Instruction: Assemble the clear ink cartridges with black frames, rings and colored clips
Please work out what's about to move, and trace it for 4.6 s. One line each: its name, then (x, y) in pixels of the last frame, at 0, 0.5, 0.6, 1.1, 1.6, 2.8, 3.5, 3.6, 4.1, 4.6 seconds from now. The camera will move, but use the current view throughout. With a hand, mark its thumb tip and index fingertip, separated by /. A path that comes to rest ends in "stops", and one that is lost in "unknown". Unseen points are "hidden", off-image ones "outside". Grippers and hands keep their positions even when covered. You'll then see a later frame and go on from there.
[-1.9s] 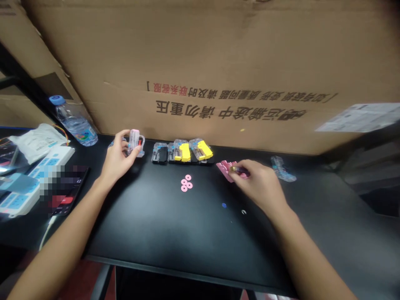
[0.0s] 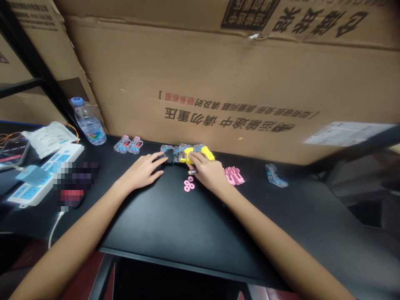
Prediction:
purple screwdriver with gold end: (193, 172) (215, 189) (219, 196) (218, 196) (202, 200) (210, 200) (222, 179) (220, 182) (220, 187) (218, 187)
clear cartridge with yellow cap: (182, 152) (187, 160) (188, 165) (168, 161) (166, 160) (180, 184) stops
yellow clip: (189, 155) (198, 168) (200, 174) (183, 171) (181, 171) (195, 190) (194, 192) stops
pink ring: (191, 179) (191, 179) (191, 179) (191, 179) (193, 174) (196, 173) stops
pink ring: (187, 188) (187, 188) (187, 188) (187, 188) (189, 183) stops
left hand: (162, 171)/(168, 159) (171, 177)/(175, 153) (178, 184)/(184, 157) (170, 164)/(168, 159) (168, 161)/(165, 157) (188, 193)/(184, 185) (188, 198)/(188, 185) stops
right hand: (191, 162)/(187, 157) (203, 174)/(200, 163) (204, 180)/(201, 169) (202, 187)/(195, 182) (195, 195)/(187, 183) (194, 195)/(190, 189) (211, 172)/(206, 182) (203, 178)/(202, 183) (204, 187)/(199, 189) (203, 188)/(195, 190)

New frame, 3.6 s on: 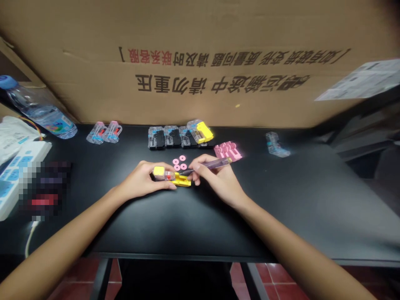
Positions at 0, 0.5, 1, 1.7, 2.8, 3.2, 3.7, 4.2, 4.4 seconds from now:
purple screwdriver with gold end: (210, 166) (210, 172) (208, 172) (211, 168) (208, 177) (207, 172) (207, 175) (208, 177) (213, 174)
right hand: (189, 164)/(190, 169) (192, 174)/(186, 176) (191, 174)/(183, 178) (191, 165)/(186, 172) (188, 179)/(183, 183) (186, 170)/(183, 181) (184, 175)/(182, 183) (186, 174)/(184, 184) (192, 169)/(189, 181)

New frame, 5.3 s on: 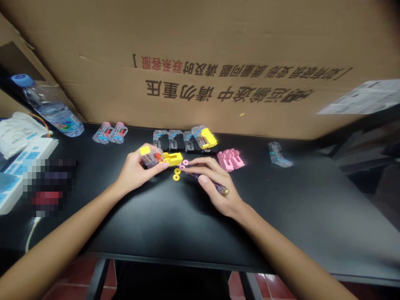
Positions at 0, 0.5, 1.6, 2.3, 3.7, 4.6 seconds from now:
purple screwdriver with gold end: (211, 182) (203, 190) (209, 192) (223, 173) (210, 145) (200, 188)
clear cartridge with yellow cap: (150, 156) (175, 170) (181, 184) (152, 146) (134, 136) (130, 135)
yellow clip: (173, 158) (187, 180) hidden (204, 165) (218, 162) (218, 162)
clear cartridge with yellow cap: (200, 137) (200, 137) (200, 137) (200, 137) (198, 134) (177, 176)
yellow clip: (209, 138) (209, 138) (209, 138) (209, 138) (208, 136) (185, 176)
left hand: (168, 164)/(160, 156) (177, 182)/(175, 172) (174, 184)/(183, 178) (155, 154)/(149, 137) (141, 151)/(140, 148) (175, 182)/(182, 172)
right hand: (197, 175)/(185, 171) (186, 181)/(180, 178) (187, 182)/(188, 185) (209, 162)/(205, 161) (201, 143)/(210, 133) (182, 182)/(179, 167)

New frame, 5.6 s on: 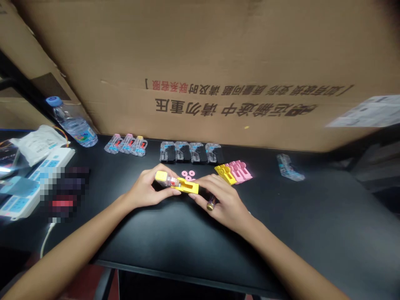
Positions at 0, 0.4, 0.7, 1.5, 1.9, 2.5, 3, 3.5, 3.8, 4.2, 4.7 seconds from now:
purple screwdriver with gold end: (212, 203) (221, 198) (208, 202) (226, 198) (217, 196) (215, 187) (212, 185) (215, 191) (213, 193) (211, 190) (214, 192)
clear cartridge with yellow cap: (166, 179) (167, 195) (168, 197) (170, 192) (173, 188) stops
yellow clip: (187, 187) (187, 200) (185, 201) (187, 197) (187, 198) (186, 197) (185, 196) (185, 193) stops
left hand: (179, 193)/(173, 180) (181, 210)/(172, 196) (180, 212)/(171, 199) (184, 210)/(184, 192) (183, 206)/(183, 188) (182, 205)/(181, 189) (181, 203)/(184, 186) stops
right hand: (191, 194)/(191, 184) (211, 183)/(196, 182) (204, 194)/(184, 188) (231, 180)/(202, 189) (196, 192)/(193, 191) (197, 191)/(193, 192) (192, 184)/(191, 190) (195, 191)/(191, 196) (192, 192)/(188, 196) (191, 189)/(187, 196) (193, 191)/(190, 199)

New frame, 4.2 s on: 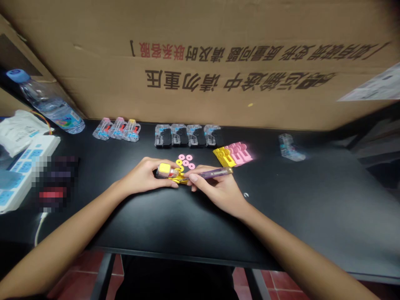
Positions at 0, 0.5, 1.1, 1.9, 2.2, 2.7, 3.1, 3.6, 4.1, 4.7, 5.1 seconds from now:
purple screwdriver with gold end: (210, 174) (213, 176) (213, 186) (216, 176) (205, 186) (205, 185) (209, 184) (210, 187) (209, 187) (225, 171) (229, 159)
clear cartridge with yellow cap: (168, 171) (167, 172) (162, 159) (161, 152) (175, 167) (176, 168) (181, 175) (182, 178) (181, 180) (151, 139) (144, 141)
yellow clip: (179, 178) (180, 178) (179, 167) (180, 158) (190, 176) (190, 178) (192, 183) (199, 180) (198, 177) (200, 165) (214, 164)
left hand: (178, 187)/(179, 168) (177, 186)/(179, 169) (172, 172)/(171, 158) (170, 164)/(169, 150) (180, 180)/(178, 166) (178, 179)/(176, 170) (180, 184)/(183, 172) (180, 183)/(187, 173) (177, 180)/(184, 173) (156, 148)/(149, 130) (149, 147)/(144, 135)
right hand: (188, 174)/(184, 181) (190, 176)/(187, 184) (190, 185)/(185, 191) (205, 167)/(192, 166) (188, 180)/(183, 174) (189, 180)/(182, 180) (189, 178)/(190, 181) (191, 176)/(191, 181) (191, 175)/(191, 180) (205, 161)/(209, 169) (218, 156)/(228, 166)

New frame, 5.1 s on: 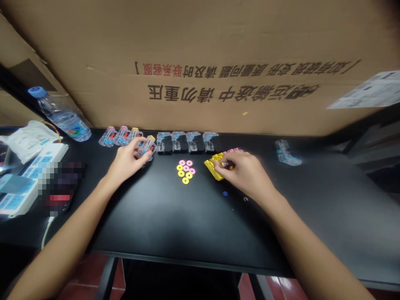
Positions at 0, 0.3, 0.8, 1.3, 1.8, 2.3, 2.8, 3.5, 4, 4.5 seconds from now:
purple screwdriver with gold end: (227, 164) (230, 162) (238, 155) (228, 146) (223, 140) (227, 136) (211, 173) (200, 197) (200, 198) (215, 194)
clear cartridge with yellow cap: (147, 148) (149, 147) (152, 143) (150, 139) stops
yellow clip: (213, 169) (216, 167) (221, 165) stops
clear cartridge with black frame: (164, 143) (164, 143) (164, 143) (164, 143) (164, 143) (163, 145) (162, 162) (161, 167) (172, 179) (174, 182)
left hand: (151, 153)/(147, 143) (153, 161)/(150, 139) (148, 153)/(148, 148) (150, 156)/(155, 147) (148, 156)/(152, 144) (157, 163)/(167, 149) (167, 174)/(172, 158) (166, 178)/(167, 156) (179, 192)/(183, 160) (176, 208)/(186, 177)
right hand: (217, 162)/(226, 171) (222, 161)/(231, 168) (227, 153)/(231, 159) (217, 145)/(220, 144) (212, 144)/(223, 144) (214, 136)/(222, 136) (196, 169)/(195, 164) (188, 190)/(183, 187) (189, 191)/(179, 178) (197, 185)/(192, 175)

